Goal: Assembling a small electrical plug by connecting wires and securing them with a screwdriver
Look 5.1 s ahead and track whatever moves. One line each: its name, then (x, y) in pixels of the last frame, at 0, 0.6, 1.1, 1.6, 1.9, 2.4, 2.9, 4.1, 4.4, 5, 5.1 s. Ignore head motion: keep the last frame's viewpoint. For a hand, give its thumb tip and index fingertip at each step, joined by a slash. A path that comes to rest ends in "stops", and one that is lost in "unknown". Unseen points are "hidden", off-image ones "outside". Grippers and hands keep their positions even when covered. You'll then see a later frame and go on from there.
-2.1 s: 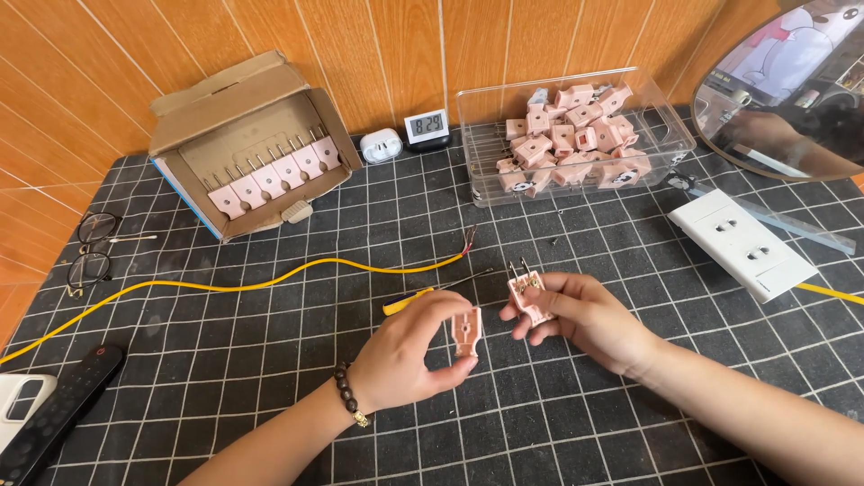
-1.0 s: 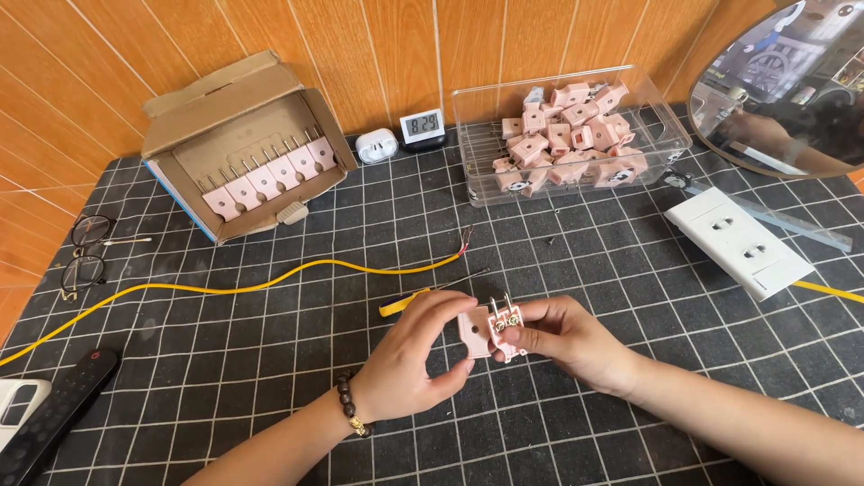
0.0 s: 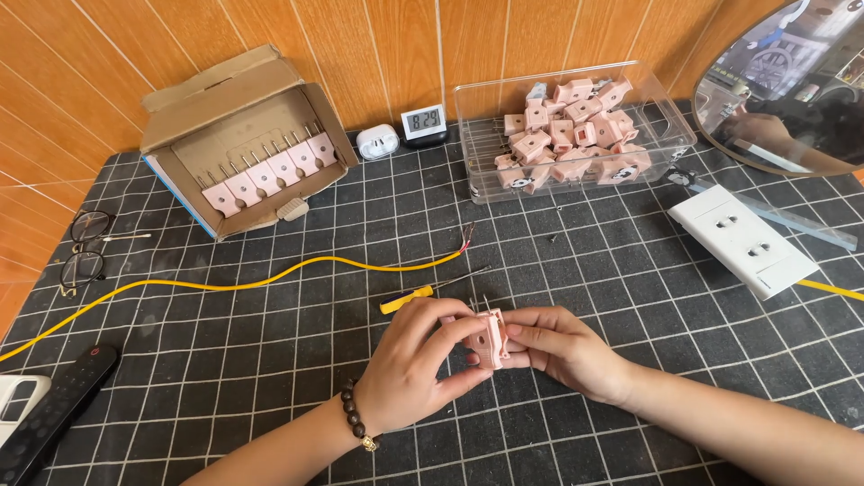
pink plug with metal prongs: (498, 336) (499, 330) (554, 233) (535, 269) (501, 355) (537, 277) (515, 298) (479, 334) (477, 337) (450, 316) (450, 316)
left hand: (493, 369)/(485, 322) (497, 373)/(496, 325) (485, 364)/(487, 319) (479, 357)/(485, 316) (452, 323)/(454, 284) (484, 377)/(495, 334) (490, 382)/(500, 378) (479, 354)/(472, 286) (473, 350)/(477, 296) (448, 325)/(442, 272) (448, 325)/(445, 276)
right hand: (509, 331)/(475, 324) (499, 351)/(473, 327) (551, 243)/(556, 196) (536, 280)/(516, 239) (504, 367)/(495, 367) (541, 269)/(512, 275) (512, 300)/(496, 295) (482, 366)/(466, 336) (481, 368)/(464, 337) (484, 356)/(477, 348) (487, 356)/(479, 349)

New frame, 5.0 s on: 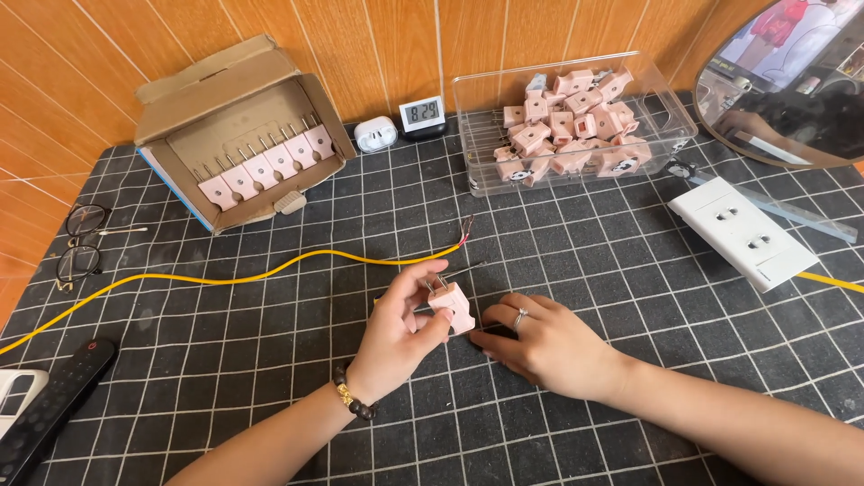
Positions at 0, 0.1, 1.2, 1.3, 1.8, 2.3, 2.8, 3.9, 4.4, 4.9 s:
pink plug with metal prongs: (452, 308) (452, 307) (476, 324) (479, 329) (526, 267) stops
yellow-handled screwdriver: (405, 293) (405, 293) (405, 293) (405, 293) (417, 282) (432, 311) (437, 322) (444, 300) (444, 296) (438, 298)
left hand: (450, 316)/(444, 264) (450, 316)/(447, 267) (472, 340)/(473, 281) (473, 342)/(475, 284) (408, 299)/(427, 260) (448, 318)/(444, 294) (456, 323)/(449, 305) (448, 314)/(450, 287) (444, 305)/(449, 290) (442, 307)/(444, 278)
right hand: (486, 347)/(479, 339) (489, 347)/(481, 341) (490, 346)/(475, 331) (488, 355)/(475, 330) (523, 277)/(520, 267) (526, 281)/(521, 261) (523, 282)/(522, 267) stops

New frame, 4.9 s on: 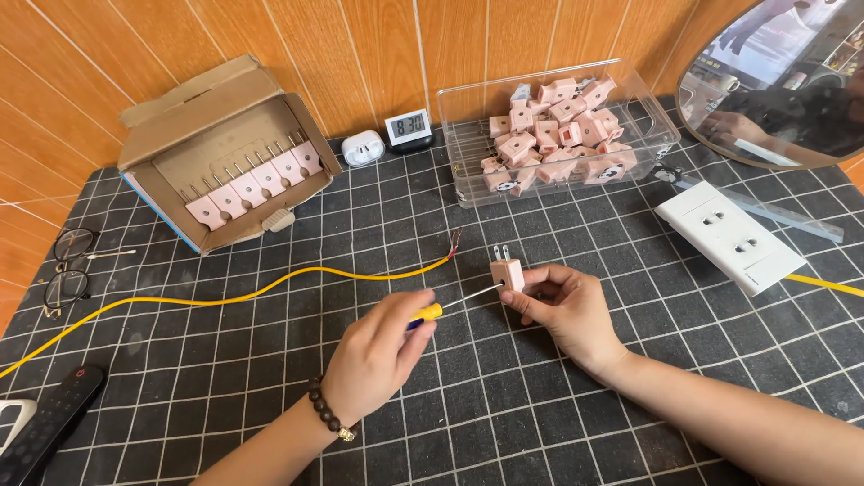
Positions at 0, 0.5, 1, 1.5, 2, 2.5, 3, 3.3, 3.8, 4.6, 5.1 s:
pink plug with metal prongs: (508, 277) (506, 279) (507, 277) (523, 262) (519, 267) (520, 274) (528, 276) (519, 279) (526, 275) (490, 308) (347, 225)
yellow-handled screwdriver: (420, 317) (414, 315) (419, 324) (414, 326) (429, 340) (432, 364) (431, 364) (431, 348) (429, 342) (436, 321) (417, 327)
left hand: (426, 326)/(427, 296) (419, 319)/(427, 299) (429, 328)/(437, 314) (430, 331)/(444, 296) (445, 346)/(462, 324) (443, 341)/(471, 376) (441, 339)/(484, 362) (446, 350)/(459, 330) (452, 350)/(465, 326) (459, 347)/(452, 301) (360, 243)/(348, 216)
right hand: (506, 298)/(512, 285) (505, 301)/(510, 287) (508, 298)/(510, 283) (523, 282)/(517, 261) (519, 288)/(519, 269) (515, 300)/(530, 281) (523, 305)/(536, 278) (519, 301)/(525, 280) (520, 300)/(536, 280) (494, 332)/(493, 304) (493, 333)/(484, 312)

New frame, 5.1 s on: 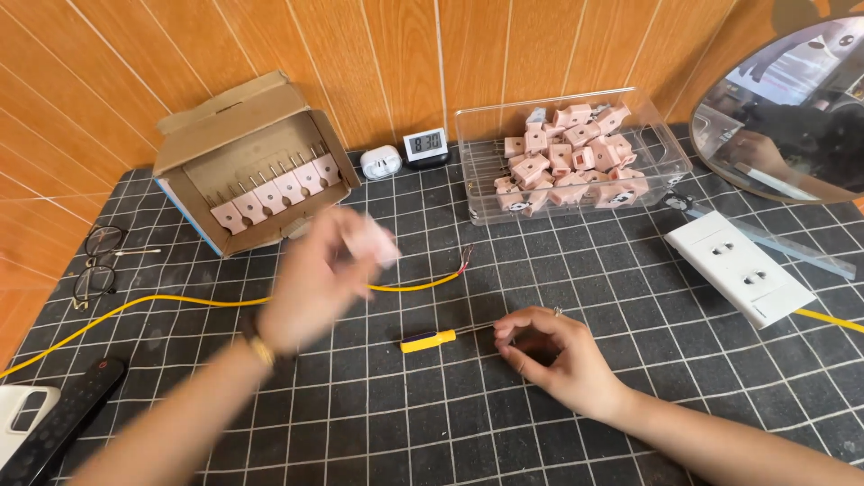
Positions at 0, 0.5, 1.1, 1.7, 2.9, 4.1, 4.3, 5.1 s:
pink plug with metal prongs: (371, 243) (298, 137) (305, 130) (312, 133) stops
yellow-handled screwdriver: (428, 340) (428, 340) (428, 340) (428, 340) (428, 340) (424, 281) (431, 288) (450, 339)
pink plug with metal prongs: hidden hidden hidden hidden hidden (530, 303) (529, 300) (551, 299)
left hand: (380, 259)/(370, 232) (301, 145)/(293, 143) (291, 156)/(288, 133) (303, 176)/(302, 156) (512, 195)/(532, 162) (411, 283)/(432, 272) (424, 303)/(443, 278) (447, 345)/(463, 328)
right hand: (504, 353)/(496, 332) (498, 357)/(491, 356) (498, 354)/(490, 351) (500, 360)/(490, 357) (505, 364)/(496, 362) (546, 288)/(503, 285) (544, 295)/(504, 282) (539, 310)/(516, 285)

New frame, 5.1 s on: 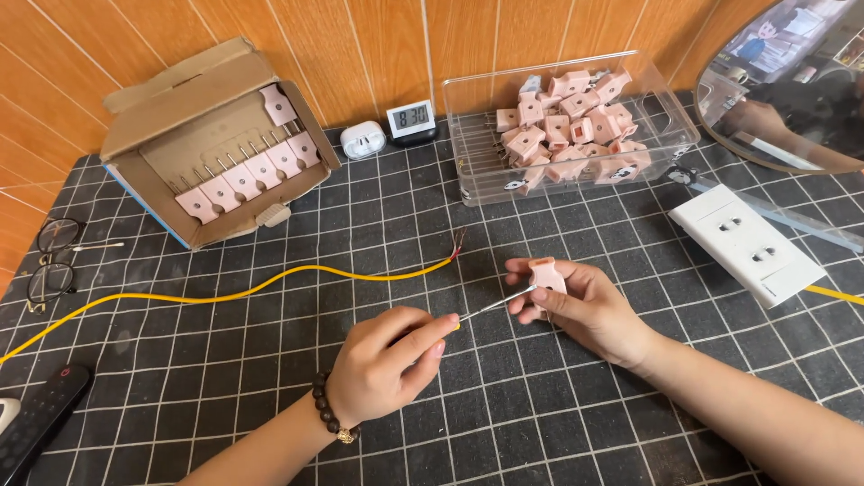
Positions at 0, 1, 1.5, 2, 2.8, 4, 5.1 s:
yellow-handled screwdriver: (440, 329) (471, 363) (443, 323) (443, 329) (433, 330) (429, 331) (447, 346)
pink plug with metal prongs: (547, 282) (539, 289) (569, 280) (561, 293) (545, 294) (543, 302) (545, 287)
left hand: (436, 338)/(454, 320) (478, 375)/(474, 343) (450, 338)/(461, 304) (448, 340)/(459, 316) (448, 336)/(451, 309) (446, 339)/(450, 305) (456, 353)/(457, 331)
right hand: (534, 295)/(509, 269) (543, 292)/(517, 295) (559, 295)/(544, 280) (552, 308)/(539, 288) (534, 309)/(526, 275) (521, 327)/(527, 269) (560, 278)/(515, 249)

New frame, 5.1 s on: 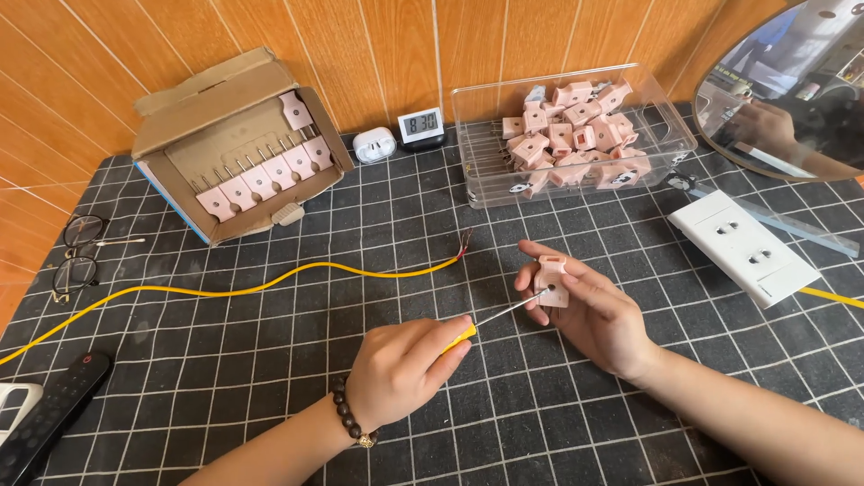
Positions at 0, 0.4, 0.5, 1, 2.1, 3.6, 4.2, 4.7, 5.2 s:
yellow-handled screwdriver: (455, 340) (468, 339) (469, 337) (451, 322) (433, 309) (432, 306) (447, 311) (437, 296) (430, 289)
pink plug cover half: hidden hidden hidden hidden hidden hidden hidden (511, 286) (484, 283)
left hand: (465, 344)/(466, 322) (468, 344)/(471, 327) (467, 344)/(470, 325) (445, 324)/(462, 311) (438, 307)/(451, 298) (428, 292)/(442, 294) (446, 309)/(455, 301) (434, 294)/(441, 286) (426, 289)/(434, 278)
right hand: (565, 273)/(521, 247) (565, 275)/(518, 250) (564, 274)/(519, 250) (552, 285)/(527, 260) (541, 294)/(520, 261) (535, 280)/(526, 258) (533, 273)/(519, 257) (538, 284)/(517, 254) (545, 264)/(527, 236)

